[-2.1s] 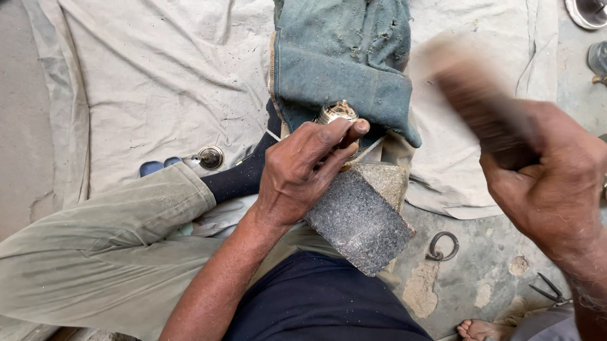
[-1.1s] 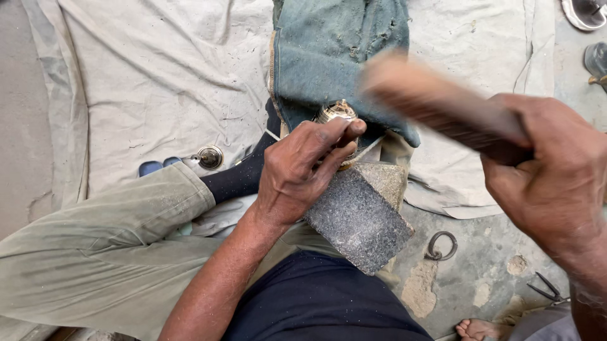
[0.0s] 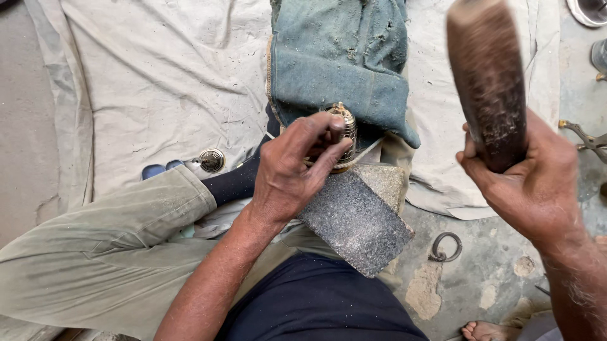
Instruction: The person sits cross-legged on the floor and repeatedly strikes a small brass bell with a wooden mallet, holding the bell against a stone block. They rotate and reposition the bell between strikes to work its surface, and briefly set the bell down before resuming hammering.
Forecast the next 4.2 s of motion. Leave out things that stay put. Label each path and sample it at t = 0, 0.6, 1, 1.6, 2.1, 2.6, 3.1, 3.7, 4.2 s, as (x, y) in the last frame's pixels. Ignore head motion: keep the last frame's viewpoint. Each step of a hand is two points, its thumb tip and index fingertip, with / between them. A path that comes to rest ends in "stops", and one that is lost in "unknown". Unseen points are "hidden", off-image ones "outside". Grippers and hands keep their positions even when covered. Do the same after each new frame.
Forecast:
wooden mallet: (489, 90) (446, 106) (439, 121) (376, 120) (399, 134) (487, 165) (445, 176) (442, 193) (492, 199)
small rusty chisel: (333, 131) (346, 133) (349, 139) (290, 151) (288, 147) (376, 155) (389, 153) (393, 156) (397, 160)
left hand: (347, 147)/(338, 119) (354, 144)/(352, 118) (352, 145)/(348, 122) (292, 165)/(299, 138) (288, 153)/(289, 136) (366, 170)/(379, 145) (361, 158)/(391, 138) (369, 161)/(394, 140) (376, 160)/(407, 147)
right hand: (461, 154)/(474, 132) (503, 134)/(510, 109) (496, 133)/(506, 106) (377, 183)/(368, 142) (382, 183)/(387, 161) (425, 223)/(438, 186) (425, 220)/(445, 207) (424, 224)/(439, 218) (427, 224)/(440, 216)

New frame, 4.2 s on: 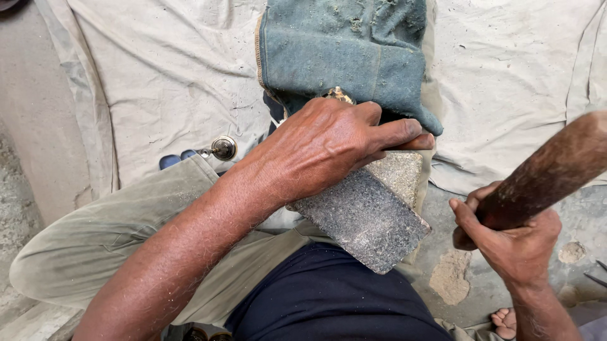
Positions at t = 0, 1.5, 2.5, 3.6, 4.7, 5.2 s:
wooden mallet: (536, 180) hidden hidden outside (462, 34) outside
small rusty chisel: (414, 143) (288, 150) (299, 130) (353, 124) (364, 112) (366, 112)
left hand: (390, 144)/(426, 127) (307, 155)/(299, 121) (307, 148)/(307, 123) (364, 140)/(351, 103) (368, 136)/(354, 93) (368, 135)/(356, 91)
right hand: (455, 209)/(471, 200) (453, 196)/(447, 190) (423, 183)/(428, 146) (520, 163)/(536, 143) (520, 99)/(521, 61) (559, 104)/(576, 65)

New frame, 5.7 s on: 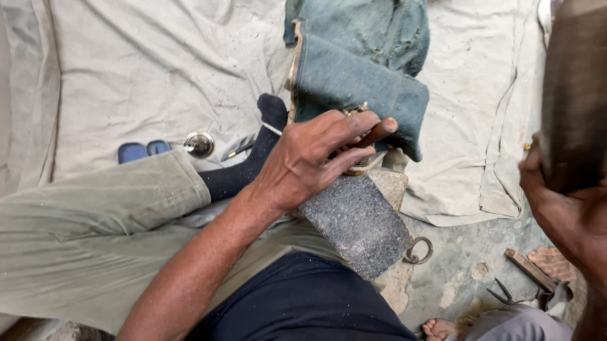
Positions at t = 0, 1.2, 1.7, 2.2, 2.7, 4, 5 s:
wooden mallet: (576, 99) (585, 177) (592, 155) (589, 141) (587, 173) (519, 119) (496, 134)
small rusty chisel: (377, 134) (388, 135) (386, 134) (383, 134) (346, 107) (387, 131) (392, 127)
left hand: (366, 155)/(374, 116) (375, 152)/(388, 111) (374, 152)/(388, 111) (371, 152)/(384, 113) (359, 135)/(359, 93) (372, 153)/(389, 113) (377, 153)/(396, 109)
right hand: (514, 171)/(521, 136) (538, 168)/(565, 147) (523, 172)/(544, 159) (524, 173)/(546, 155) (520, 173)/(537, 157) (523, 174)/(536, 144) (525, 181)/(531, 153)

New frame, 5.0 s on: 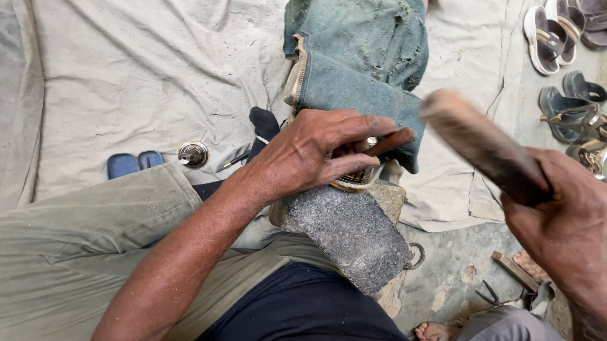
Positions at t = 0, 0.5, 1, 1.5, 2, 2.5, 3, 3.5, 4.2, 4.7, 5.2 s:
wooden mallet: (488, 149) (564, 125) (565, 175) (559, 181) (511, 136) (470, 108) (468, 133) (446, 124) (481, 148) (423, 141) (426, 149)
small rusty chisel: (390, 143) (391, 141) (388, 140) (383, 125) (382, 131) (365, 132) (362, 131) (361, 135) (364, 136) stops
left hand: (374, 168)/(394, 125) (375, 167)/(394, 123) (373, 164)/(394, 120) (371, 155)/(389, 110) (369, 163)/(385, 116) (363, 161)/(371, 113) (359, 161)/(369, 120) (352, 160)/(364, 119) (352, 161)/(366, 119) (351, 163)/(365, 128) (352, 163)/(367, 124)
right hand: (516, 194)/(522, 168) (514, 182)/(523, 167) (513, 175)/(532, 160) (520, 172)/(549, 151) (498, 174)/(497, 145) (470, 172)/(487, 137) (427, 183)/(442, 151) (434, 182)/(441, 143) (434, 177)/(455, 139) (423, 190)/(432, 149) (435, 188)/(438, 157)

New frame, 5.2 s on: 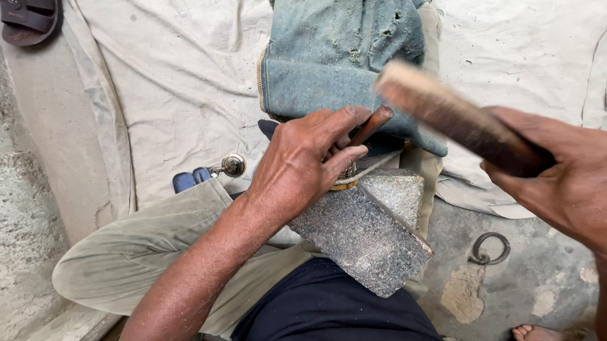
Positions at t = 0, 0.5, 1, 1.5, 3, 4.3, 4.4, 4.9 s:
wooden mallet: (465, 121) (486, 105) (467, 125) (556, 141) (551, 82) (506, 65) (502, 66) (508, 62)
small rusty chisel: (371, 127) (371, 126) (371, 126) (372, 128) (371, 140) (364, 121) stops
left hand: (362, 155)/(367, 111) (363, 154)/(368, 115) (362, 158)/(367, 118) (364, 155)/(369, 113) (364, 170)/(366, 124) (363, 153)/(364, 104) stops
right hand: (485, 167)/(482, 128) (484, 166)/(493, 125) (482, 169)/(475, 131) (498, 144)/(532, 88) (527, 156)/(516, 125) (499, 141)/(507, 117) (501, 136)/(509, 119) (515, 135)/(518, 116)

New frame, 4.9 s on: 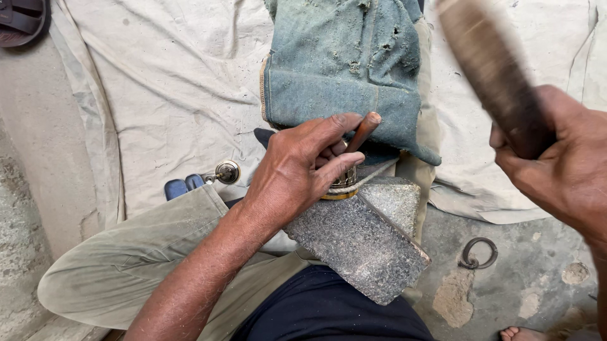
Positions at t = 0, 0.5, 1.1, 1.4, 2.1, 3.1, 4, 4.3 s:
wooden mallet: (496, 78) (536, 64) (469, 96) (539, 58) (521, 65) (500, 78) (572, 70) (575, 66)
small rusty chisel: (362, 134) (366, 132) (369, 131) (371, 127) (372, 125) (372, 129) (351, 115) (353, 116)
left hand: (360, 163)/(358, 115) (362, 160)/(367, 114) (364, 162)/(369, 117) (366, 156)/(371, 107) (366, 157)/(372, 108) (366, 160)/(374, 113) (358, 146)/(352, 108) (358, 145)/(354, 109)
right hand: (502, 146)/(505, 129) (497, 131)/(500, 105) (497, 148)/(494, 119) (508, 132)/(516, 106) (498, 127)/(511, 98) (491, 138)/(504, 119) (505, 135)/(519, 99) (508, 102)/(532, 53)

